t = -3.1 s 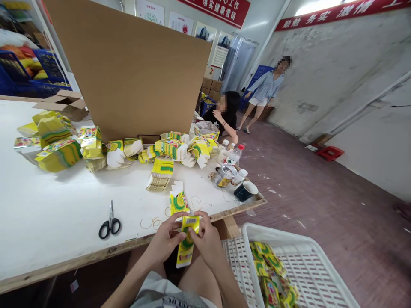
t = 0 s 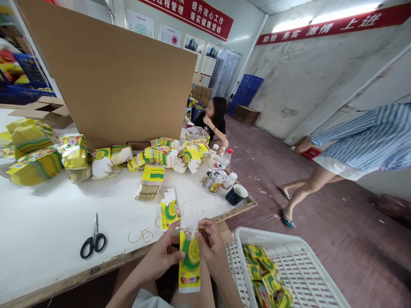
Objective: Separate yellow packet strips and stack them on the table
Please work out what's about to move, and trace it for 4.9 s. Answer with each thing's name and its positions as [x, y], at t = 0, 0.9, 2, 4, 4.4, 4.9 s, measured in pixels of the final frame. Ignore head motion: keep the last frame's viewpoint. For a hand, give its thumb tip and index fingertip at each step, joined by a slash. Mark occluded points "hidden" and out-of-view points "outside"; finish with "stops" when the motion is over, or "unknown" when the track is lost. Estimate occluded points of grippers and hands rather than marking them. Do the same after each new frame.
yellow and green paper carton: [170, 210] [170, 210] [172, 212] [181, 242] [184, 256] [182, 247]
left hand: [186, 252]/[185, 219] [186, 245]/[186, 220] [172, 237]/[175, 222] [179, 238]/[177, 220] [183, 248]/[180, 230] [181, 240]/[181, 222]
right hand: [197, 231]/[197, 224] [195, 231]/[193, 224] [181, 214]/[180, 210] unknown

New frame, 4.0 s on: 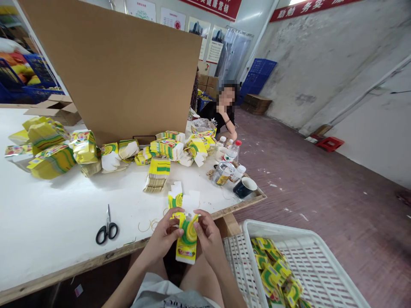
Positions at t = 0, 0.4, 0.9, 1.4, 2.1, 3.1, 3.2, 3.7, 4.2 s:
yellow and green paper carton: [188, 234] [191, 246] [190, 238] [188, 237] [193, 241] hidden hidden hidden hidden
yellow and green paper carton: [175, 198] [175, 198] [175, 198] [175, 198] [175, 198] [182, 203] [182, 207] [177, 221] [183, 223]
left hand: [187, 229]/[184, 212] [190, 239]/[187, 222] [188, 231]/[188, 214] [188, 233]/[189, 213] [191, 231]/[191, 215] [176, 217]/[175, 205] [173, 211]/[175, 204] [176, 216]/[183, 212] [182, 222]/[172, 207]

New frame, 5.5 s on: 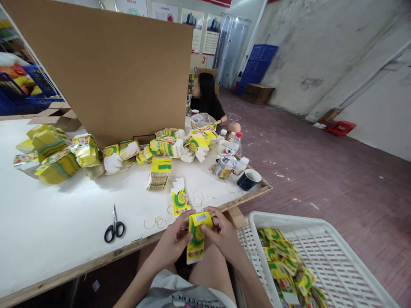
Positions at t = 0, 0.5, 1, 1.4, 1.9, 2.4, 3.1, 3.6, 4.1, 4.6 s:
yellow and green paper carton: [198, 235] [198, 237] [210, 243] [295, 241] hidden hidden hidden hidden hidden hidden
yellow and green paper carton: [180, 198] [180, 198] [180, 198] [179, 198] [179, 196] [181, 212] [183, 220] [190, 232] [191, 236] [191, 236]
left hand: [195, 233]/[196, 211] [195, 233]/[194, 210] [208, 238]/[208, 216] [182, 218]/[186, 206] [180, 217]/[186, 208] [173, 205]/[181, 204] [182, 210]/[184, 208] [189, 226]/[186, 211] [191, 228]/[191, 211] [193, 228]/[191, 211]
right hand: [201, 225]/[202, 211] [199, 223]/[199, 212] [214, 221]/[211, 219] [247, 221]/[247, 216] [186, 198]/[188, 199] [190, 209]/[190, 208] [188, 219]/[188, 222] unknown

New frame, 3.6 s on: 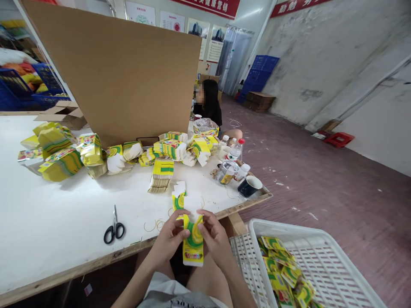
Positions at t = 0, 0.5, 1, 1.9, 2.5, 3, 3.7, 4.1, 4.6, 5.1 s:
yellow and green paper carton: [179, 198] [179, 198] [179, 198] [183, 204] [187, 212] [190, 221] [199, 246] [200, 246] [198, 241] [207, 246]
left hand: [192, 230]/[189, 215] [194, 232]/[194, 215] [196, 232]/[194, 215] [182, 220]/[188, 210] [180, 208]/[186, 201] [189, 213]/[192, 211] [197, 236]/[194, 209] [199, 232]/[197, 213] [198, 233]/[200, 215] [207, 237]/[208, 221]

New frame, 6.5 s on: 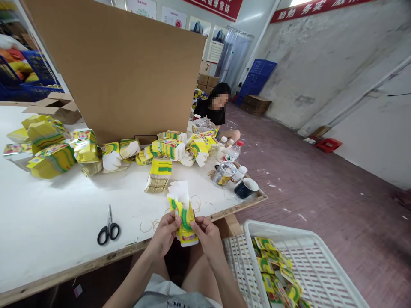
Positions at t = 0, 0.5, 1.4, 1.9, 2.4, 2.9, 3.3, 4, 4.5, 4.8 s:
yellow and green paper carton: [185, 220] [194, 230] [198, 240] [199, 243] [256, 234] hidden hidden hidden hidden hidden
yellow and green paper carton: hidden [178, 200] [178, 200] [178, 200] [178, 203] [182, 206] [185, 222] [192, 231] [195, 250] [193, 244]
left hand: [184, 216]/[188, 213] [191, 227]/[187, 209] [195, 234]/[196, 215] [197, 235]/[195, 215] [184, 222]/[185, 208] [179, 218]/[178, 206] [181, 215]/[188, 216] [190, 228]/[186, 209] [192, 241]/[193, 216] [193, 236]/[195, 215]
right hand: [191, 221]/[190, 222] [199, 223]/[201, 207] [205, 225]/[200, 215] [202, 224]/[200, 218] [240, 221]/[240, 219] [189, 203]/[189, 203] [193, 218]/[191, 218] [199, 226]/[199, 212] [209, 222]/[206, 218] [200, 229]/[198, 217]

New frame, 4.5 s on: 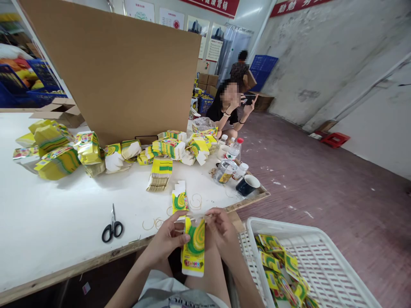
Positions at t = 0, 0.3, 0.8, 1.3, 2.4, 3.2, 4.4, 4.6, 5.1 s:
yellow and green paper carton: [194, 245] [193, 239] [194, 241] [227, 242] hidden hidden hidden hidden hidden
yellow and green paper carton: [179, 199] [179, 199] [179, 199] [179, 199] [184, 210] [190, 220] [196, 235] [198, 238] [256, 231]
left hand: [192, 237]/[193, 213] [193, 232]/[195, 212] [194, 232]/[194, 211] [196, 224]/[197, 210] [179, 206]/[184, 202] [188, 219]/[181, 199] [195, 229]/[195, 209] [196, 232]/[195, 212] [187, 220]/[186, 204]
right hand: [208, 218]/[206, 215] [200, 225]/[198, 214] [199, 222]/[198, 216] [232, 223]/[231, 220] [192, 210]/[192, 210] [194, 222]/[199, 205] [198, 222]/[198, 213] [200, 221]/[198, 213] [242, 219]/[244, 215]

